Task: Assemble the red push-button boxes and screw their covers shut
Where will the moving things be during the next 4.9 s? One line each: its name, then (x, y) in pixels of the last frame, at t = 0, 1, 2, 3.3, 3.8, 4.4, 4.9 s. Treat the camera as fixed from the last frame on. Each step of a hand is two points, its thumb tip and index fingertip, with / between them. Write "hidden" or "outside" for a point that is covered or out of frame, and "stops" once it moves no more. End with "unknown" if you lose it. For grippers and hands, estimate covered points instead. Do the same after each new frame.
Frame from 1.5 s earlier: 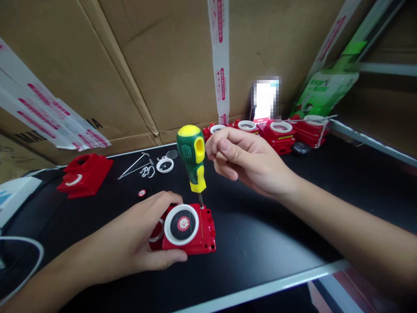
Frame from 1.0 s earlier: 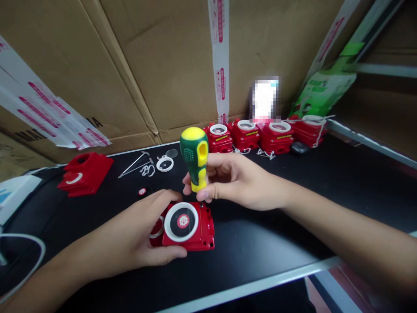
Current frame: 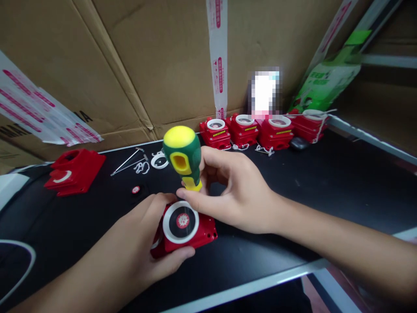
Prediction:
red push-button box with white ring and black dial: (183, 230) (182, 233) (174, 210) (169, 200) stops
green and yellow screwdriver: (185, 160) (200, 172) (190, 139) (178, 150) (184, 146) (208, 183) (209, 164)
left hand: (186, 241)/(184, 204) (186, 248)/(183, 210) (178, 225)/(171, 202) (162, 209)/(165, 191) (164, 206)/(167, 189) (168, 206)/(168, 187) (168, 207)/(168, 185)
right hand: (175, 206)/(194, 189) (174, 228)/(188, 195) (195, 149)/(192, 152) (185, 159)/(188, 149) (190, 157)/(195, 149) (218, 186)/(214, 178) (213, 170)/(214, 164)

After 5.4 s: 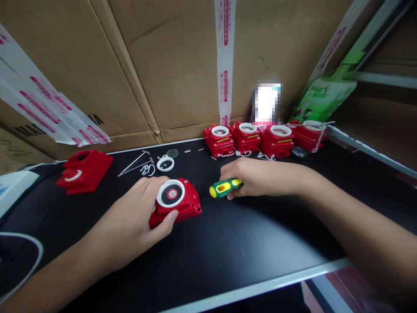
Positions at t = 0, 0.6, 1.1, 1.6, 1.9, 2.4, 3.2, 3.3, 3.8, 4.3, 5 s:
green and yellow screwdriver: (225, 188) (205, 184) (205, 181) (202, 185) (207, 156) (232, 148) (225, 154) (224, 154) (199, 161) (202, 157) (195, 167)
left hand: (174, 208)/(174, 187) (178, 208)/(178, 186) (177, 209)/(177, 184) (177, 210)/(178, 185) (177, 209)/(178, 184) (180, 213)/(182, 184) (180, 213)/(183, 185) (180, 213)/(183, 185) (180, 211)/(181, 185) (180, 212)/(182, 187) (181, 211)/(182, 190)
right hand: (231, 197)/(229, 196) (197, 202)/(201, 198) (195, 202)/(201, 200) (194, 210)/(200, 204) (198, 173)/(200, 177) (217, 152)/(210, 165) (207, 162)/(206, 170) (207, 164)/(205, 172) (191, 192)/(180, 190) (183, 205)/(187, 184) (185, 224)/(190, 186)

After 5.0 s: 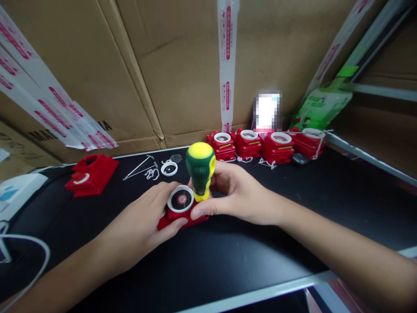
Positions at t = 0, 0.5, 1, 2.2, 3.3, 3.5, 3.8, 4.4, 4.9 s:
green and yellow screwdriver: (201, 172) (205, 170) (193, 169) (207, 167) (205, 183) (209, 181) (209, 175) (199, 175) (196, 177)
right hand: (192, 226)/(195, 190) (193, 217)/(195, 192) (199, 208)/(190, 191) (198, 213)/(184, 190) (204, 225)/(186, 191) (205, 220)/(189, 200) (197, 233)/(203, 196) (195, 224)/(200, 190) (198, 213)/(189, 192)

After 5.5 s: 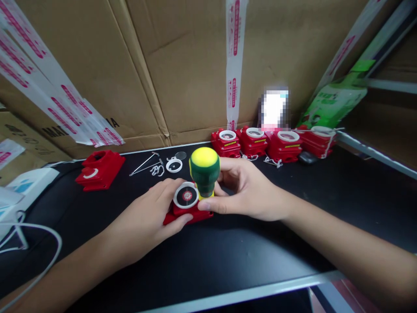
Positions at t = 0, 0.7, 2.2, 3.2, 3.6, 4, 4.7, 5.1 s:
green and yellow screwdriver: (205, 173) (219, 178) (209, 168) (209, 164) (217, 163) (212, 164) (208, 169) (209, 172)
right hand: (201, 226)/(207, 193) (213, 211)/(197, 196) (202, 212)/(194, 183) (196, 213)/(196, 184) (202, 214)/(193, 181) (188, 211)/(196, 186) (197, 217)/(198, 191) (198, 234)/(198, 186)

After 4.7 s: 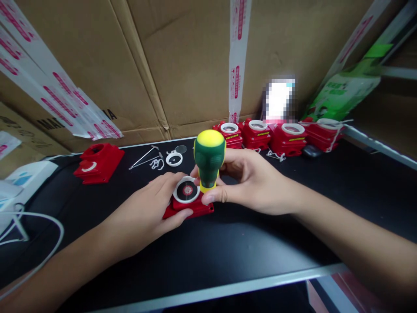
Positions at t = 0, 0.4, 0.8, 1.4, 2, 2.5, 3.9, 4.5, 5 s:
green and yellow screwdriver: (209, 161) (210, 164) (220, 170) (202, 149) (192, 166) (196, 148) (213, 144) (213, 161) (209, 152)
left hand: (187, 209)/(190, 183) (189, 209)/(190, 185) (188, 208)/(188, 185) (187, 203)/(185, 177) (185, 205)/(190, 174) (181, 200)/(181, 171) (180, 207)/(188, 178) (176, 206)/(190, 178) (176, 205)/(193, 177)
right hand: (197, 210)/(199, 184) (198, 228)/(198, 179) (211, 213)/(216, 200) (187, 199)/(202, 170) (202, 209)/(206, 184) (196, 188)/(197, 158) (191, 183)/(206, 160) (207, 198)/(200, 185) (196, 195)/(207, 177)

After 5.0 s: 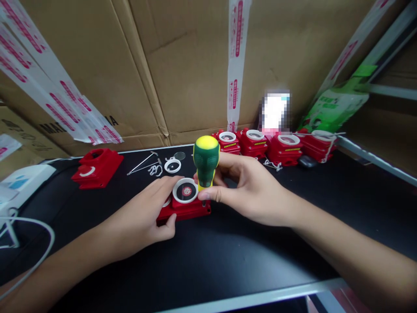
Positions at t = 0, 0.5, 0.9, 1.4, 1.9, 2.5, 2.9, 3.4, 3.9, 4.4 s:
green and yellow screwdriver: (206, 163) (208, 158) (208, 157) (235, 138) (229, 185) (226, 186) (223, 186) (227, 185) (227, 185) hidden
small white cord bundle: (155, 170) (155, 170) (155, 170) (155, 170) (155, 170) (155, 170) (154, 170) (156, 172) (155, 174) (167, 180)
left hand: (173, 213)/(191, 185) (176, 216)/(186, 185) (180, 218)/(183, 187) (180, 217)/(182, 191) (175, 215)/(188, 186) (153, 182)/(165, 172) (146, 171)/(150, 170) (149, 169)/(149, 173) (152, 173)/(157, 169) (163, 177)/(162, 175)
right hand: (193, 204)/(204, 186) (190, 193)/(207, 179) (190, 189)/(204, 176) (207, 164)/(209, 154) (233, 195)/(234, 192) (231, 192)/(235, 191) (229, 190)/(232, 188) (230, 170)/(232, 174) (232, 166)/(237, 175) (174, 183)/(175, 171)

